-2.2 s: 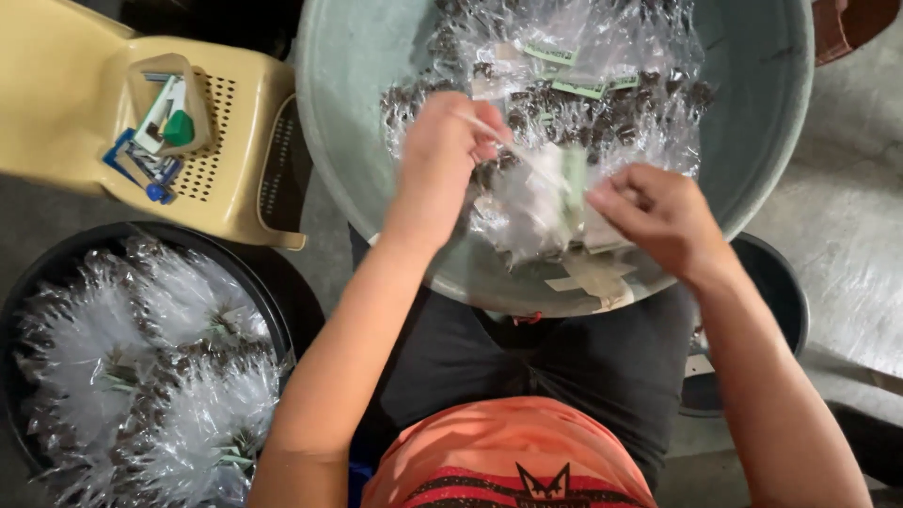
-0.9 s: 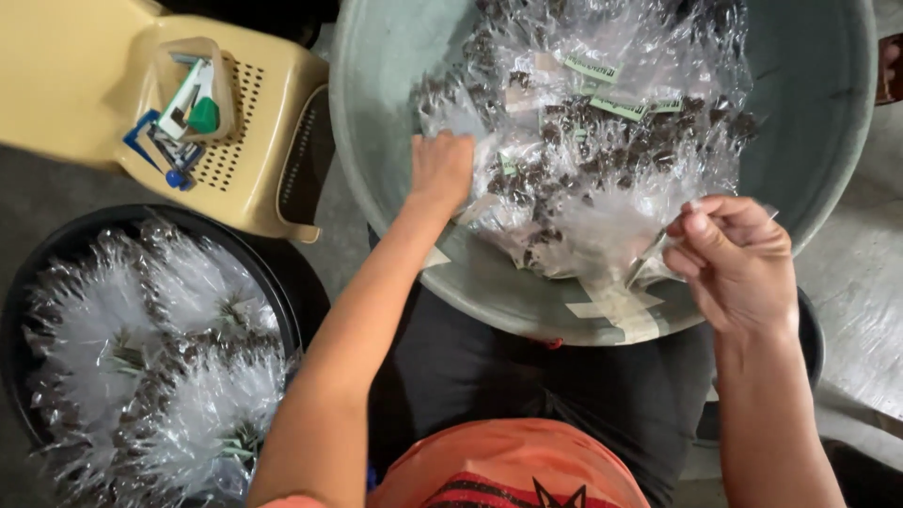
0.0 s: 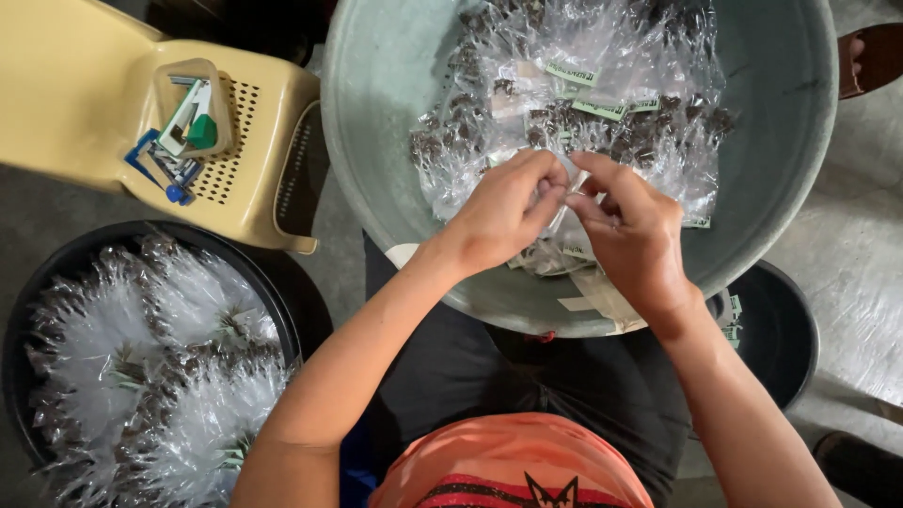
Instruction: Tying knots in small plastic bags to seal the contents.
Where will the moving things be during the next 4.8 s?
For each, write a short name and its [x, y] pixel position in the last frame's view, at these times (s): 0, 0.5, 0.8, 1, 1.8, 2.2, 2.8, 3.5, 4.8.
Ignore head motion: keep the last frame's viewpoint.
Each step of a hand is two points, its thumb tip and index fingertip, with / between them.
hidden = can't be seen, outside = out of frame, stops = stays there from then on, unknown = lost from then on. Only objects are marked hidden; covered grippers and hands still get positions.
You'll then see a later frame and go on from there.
bunch of small plastic packets on a string: [562, 243] [578, 243] [571, 235] [573, 243] [549, 249] [589, 199] [602, 207] [587, 209] [588, 228]
small clear packet with paper label: [449, 172] [449, 172] [449, 172] [448, 167] [560, 193] [556, 185] hidden hidden hidden
small clear packet with paper label: hidden hidden hidden hidden hidden hidden hidden [595, 108] [584, 151]
left hand: [561, 192]/[563, 189] [600, 188]/[597, 188] [579, 185]/[561, 191] [458, 220]/[472, 214] [548, 198]/[559, 178] [568, 219]/[574, 216] [615, 127]/[615, 126] [576, 115]/[587, 101] [598, 187]/[608, 187]
right hand: [568, 193]/[571, 183] [609, 194]/[615, 181] [631, 198]/[632, 206] [712, 213]/[708, 221] [571, 199]/[568, 201] [566, 229]/[574, 216] [670, 208]/[669, 214] [660, 199]/[663, 194] [606, 192]/[605, 189]

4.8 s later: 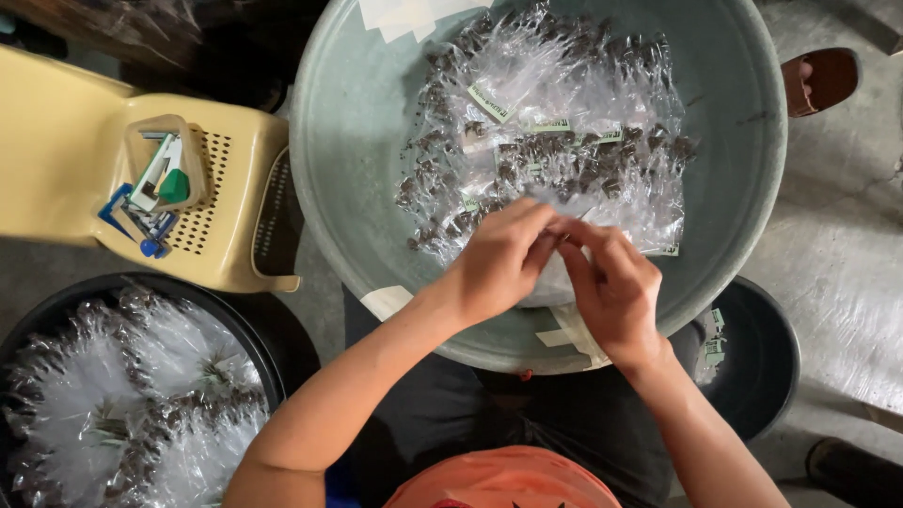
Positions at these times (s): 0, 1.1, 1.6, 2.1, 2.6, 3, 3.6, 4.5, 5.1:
bunch of small plastic packets on a string: [553, 279] [544, 238] [535, 268] [568, 251] [559, 244] [561, 233] [526, 253] [540, 277] [541, 247]
small clear packet with paper label: [511, 68] [509, 56] [551, 193] hidden hidden hidden hidden hidden hidden
small clear packet with paper label: hidden hidden [542, 88] [542, 88] [542, 88] [522, 79] [538, 174] [555, 192] hidden
left hand: [561, 238]/[569, 239] [487, 110]/[488, 101] [546, 225]/[567, 202] [550, 243]/[550, 243] [596, 162]/[604, 163] [519, 129]/[527, 125] [521, 180]/[535, 164] [552, 230]/[553, 222] [581, 147]/[582, 149]
right hand: [568, 243]/[567, 241] [620, 248]/[618, 245] [570, 213]/[572, 217] [577, 262]/[584, 254] [642, 236]/[637, 241] [637, 251]/[632, 255] [587, 206]/[592, 205] [563, 220]/[568, 226] [616, 242]/[618, 246]

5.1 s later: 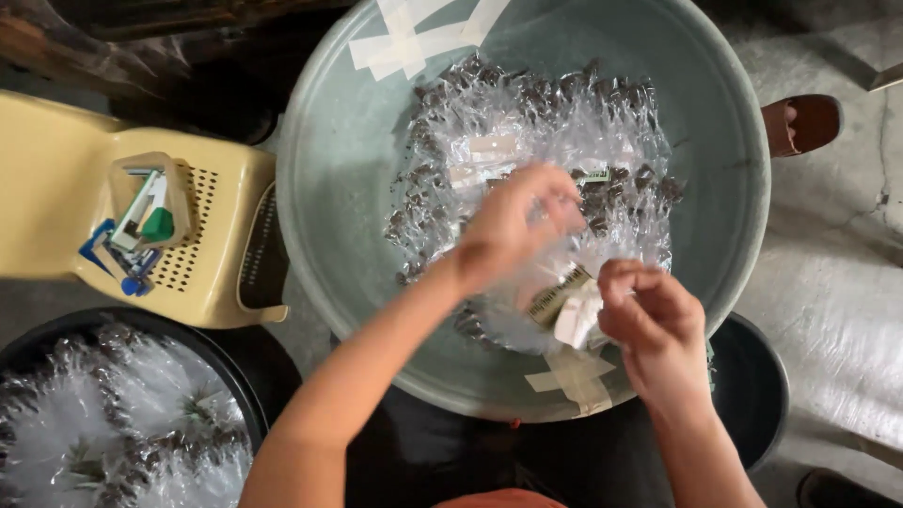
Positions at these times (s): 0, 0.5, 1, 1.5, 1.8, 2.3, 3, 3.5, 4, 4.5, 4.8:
bunch of small plastic packets on a string: [529, 303] [528, 295] [537, 310] [533, 316] [516, 316] [507, 343] [519, 346] [513, 345] [572, 309] [651, 296] [679, 237]
small clear packet with paper label: hidden hidden [468, 146] [471, 149] [433, 155] [527, 243] [533, 257] [519, 278] hidden hidden hidden
left hand: [568, 204]/[570, 205] [483, 152]/[481, 152] [480, 187]/[482, 180] [475, 188]/[477, 203] [421, 174]/[418, 178] [518, 285]/[534, 254] [533, 289]/[554, 278] [527, 283]/[536, 276] [535, 219]/[533, 230] [643, 277]/[634, 267] [587, 344]/[574, 367]
right hand: [604, 301]/[606, 305] [608, 336]/[608, 337] [606, 346]/[610, 346] [610, 348]/[608, 338] [575, 303]/[578, 294] [547, 263]/[551, 264] [548, 290]/[553, 290] [537, 286]/[536, 273] [600, 222]/[631, 222] [693, 216]/[703, 215] [867, 177]/[870, 181]

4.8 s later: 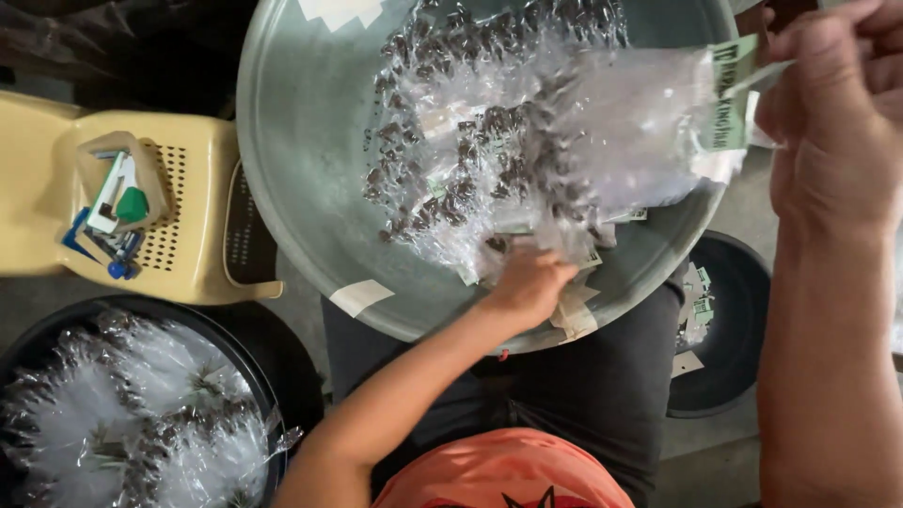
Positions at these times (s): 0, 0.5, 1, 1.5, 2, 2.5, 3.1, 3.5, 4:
bunch of small plastic packets on a string: [635, 130] [638, 134] [549, 164] [529, 212] [527, 209] [538, 216] [594, 250] [625, 203] [613, 216]
small clear packet with paper label: hidden [445, 162] [476, 139] [531, 159] [529, 136] hidden hidden hidden hidden
left hand: [566, 269]/[556, 293] [419, 181]/[421, 171] [470, 165]/[464, 129] [510, 166]/[538, 140] [524, 162]/[535, 135] [524, 158]/[525, 158] [626, 155]/[624, 119] [487, 235]/[518, 211] [449, 172]/[452, 172]
right hand: [814, 21]/[821, 29] [785, 37]/[807, 32] [559, 154]/[562, 145] [538, 150]/[541, 148] [534, 151]/[535, 140] [529, 168]/[537, 146] [659, 138]/[663, 128] [827, 132]/[819, 140] [742, 153]/[743, 150]

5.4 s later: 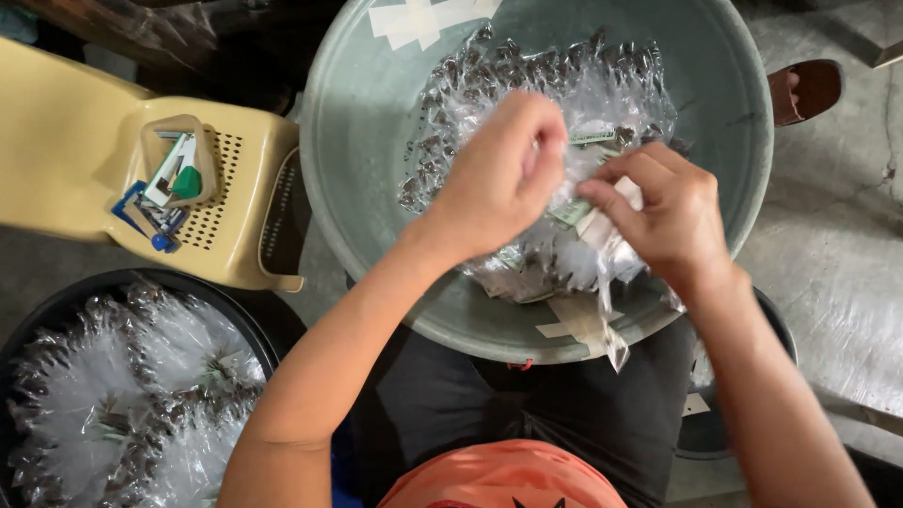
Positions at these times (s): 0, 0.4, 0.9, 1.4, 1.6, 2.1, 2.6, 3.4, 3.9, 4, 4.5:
bunch of small plastic packets on a string: [581, 240] [610, 259] [617, 240] [611, 236] [615, 241] [618, 237] [513, 235] [486, 252] [487, 221] stops
small clear packet with paper label: hidden hidden hidden [471, 193] [471, 189] [479, 166] [459, 158] [478, 187] hidden hidden hidden
left hand: [554, 150]/[560, 152] [647, 176]/[651, 174] [484, 245]/[490, 244] [481, 236]/[475, 241] [478, 228]/[479, 226] [458, 168]/[466, 180] [452, 169]/[457, 132] [472, 175]/[471, 177] [486, 274]/[457, 147] [456, 284]/[441, 177] [510, 181]/[519, 175]
right hand: [581, 187]/[595, 173] [661, 169]/[663, 166] [758, 166]/[758, 177] [758, 156]/[756, 171] [774, 161]/[775, 174] [774, 159]/[774, 171] [530, 164]/[532, 156] [485, 179]/[481, 167] [524, 96]/[527, 103] [517, 118]/[517, 124] [557, 107]/[563, 79]

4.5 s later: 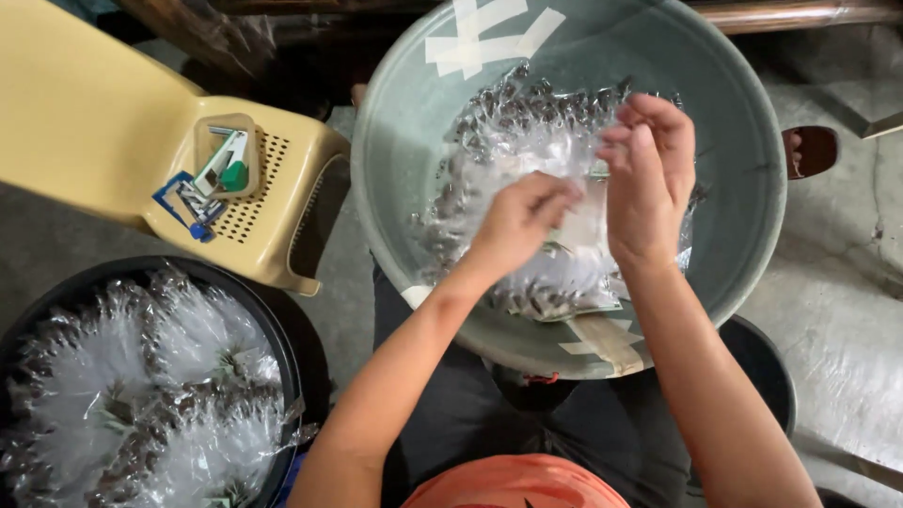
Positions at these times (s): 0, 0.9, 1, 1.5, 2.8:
bunch of small plastic packets on a string: [543, 233] [552, 276] [558, 276] [491, 229] [515, 272]
left hand: [565, 200]/[575, 196] [559, 211]/[575, 203] [569, 216]/[583, 199] [557, 213]/[570, 209] [556, 236]/[565, 232]
right hand: [629, 135]/[633, 113] [589, 215]/[583, 210] [600, 207]/[592, 207] [580, 223]/[576, 212] [574, 235]/[572, 234]

